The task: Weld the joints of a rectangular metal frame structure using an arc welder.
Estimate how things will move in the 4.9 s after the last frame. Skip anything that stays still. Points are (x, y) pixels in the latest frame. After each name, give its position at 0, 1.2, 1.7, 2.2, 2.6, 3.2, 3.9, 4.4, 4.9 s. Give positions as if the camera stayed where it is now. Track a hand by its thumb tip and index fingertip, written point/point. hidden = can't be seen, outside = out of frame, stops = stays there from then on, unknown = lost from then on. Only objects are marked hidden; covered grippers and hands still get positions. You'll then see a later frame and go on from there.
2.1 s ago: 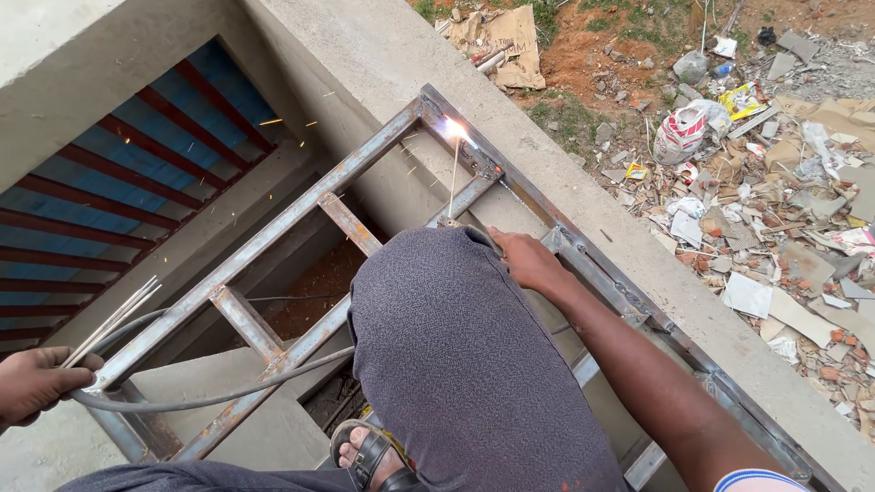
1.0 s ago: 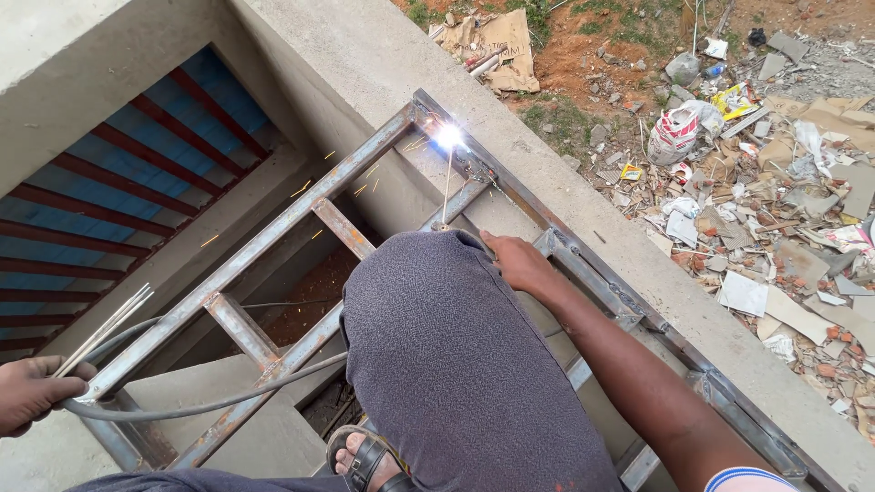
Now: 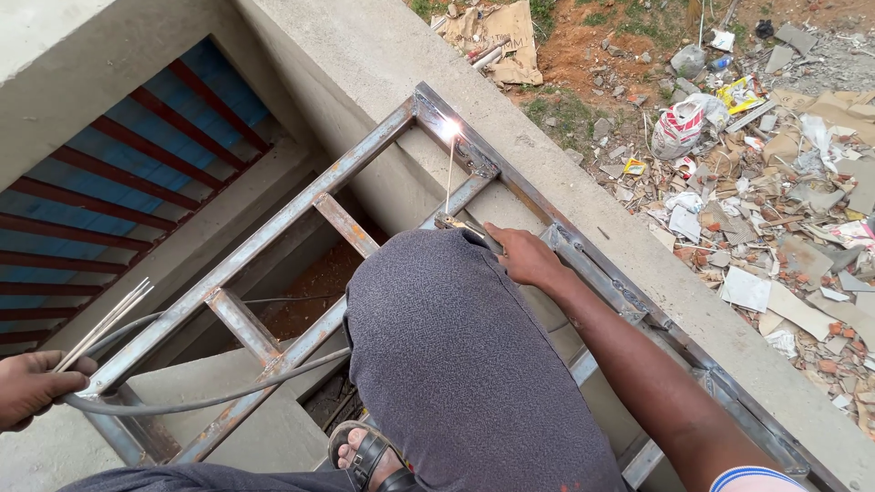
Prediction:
welding electrode holder with rod and cable: (473, 234) (474, 240) (460, 233) (492, 252) (669, 224) (661, 235) (640, 426) (571, 384) (567, 376)
bunch of spare welding rods: (103, 327) (98, 322) (152, 295) (204, 267) (245, 246) (237, 233) (210, 200) (178, 168) (176, 170)
right hand: (495, 262)/(484, 222) (488, 261)/(486, 235) (482, 262)/(474, 221) (510, 291)/(513, 255) (641, 253)/(655, 224) (632, 267)/(672, 229) (639, 450)/(658, 435) (531, 408)/(590, 389) (530, 400)/(580, 379)

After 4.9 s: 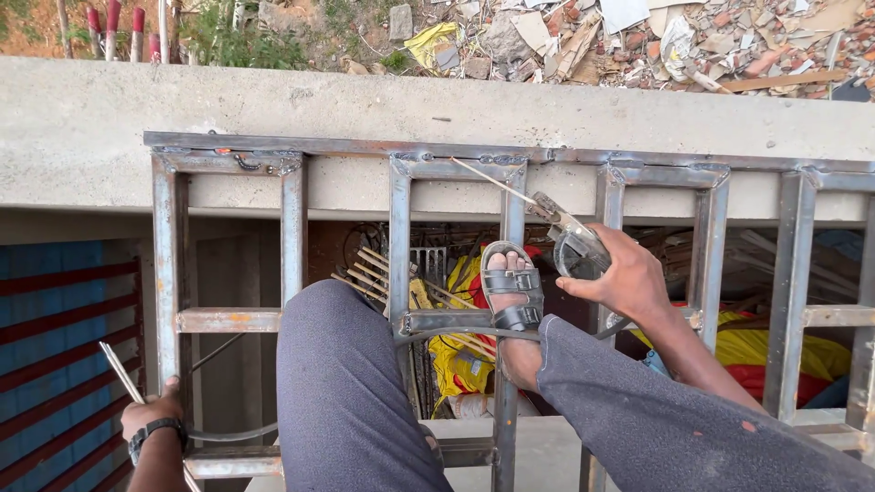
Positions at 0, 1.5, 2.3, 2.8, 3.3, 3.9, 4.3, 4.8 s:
welding electrode holder with rod and cable: (574, 238) (557, 243) (552, 247) (554, 246) stops
right hand: (562, 286)/(587, 229) (544, 304)/(578, 223) (549, 307)/(583, 228) stops

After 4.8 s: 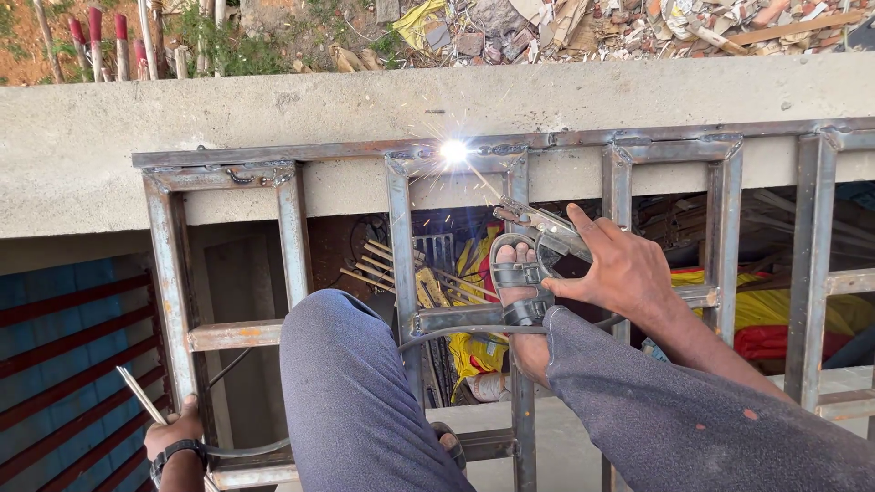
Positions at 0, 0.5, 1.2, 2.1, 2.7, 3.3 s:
welding electrode holder with rod and cable: (547, 230) (549, 224) (829, 193) (764, 153) outside (780, 157)
bunch of spare welding rods: (142, 396) (138, 396) (261, 277) (262, 276) (249, 281) (243, 277)
left hand: (196, 398)/(181, 423) (192, 397)/(179, 421) (280, 309)/(266, 308) (270, 292)/(267, 315) (257, 309)/(251, 312) (250, 307)/(246, 310)
right hand: (546, 291)/(576, 210) (546, 285)/(578, 204) (787, 249)/(865, 192) (735, 203)/(795, 145) outside (744, 206)/(818, 150)

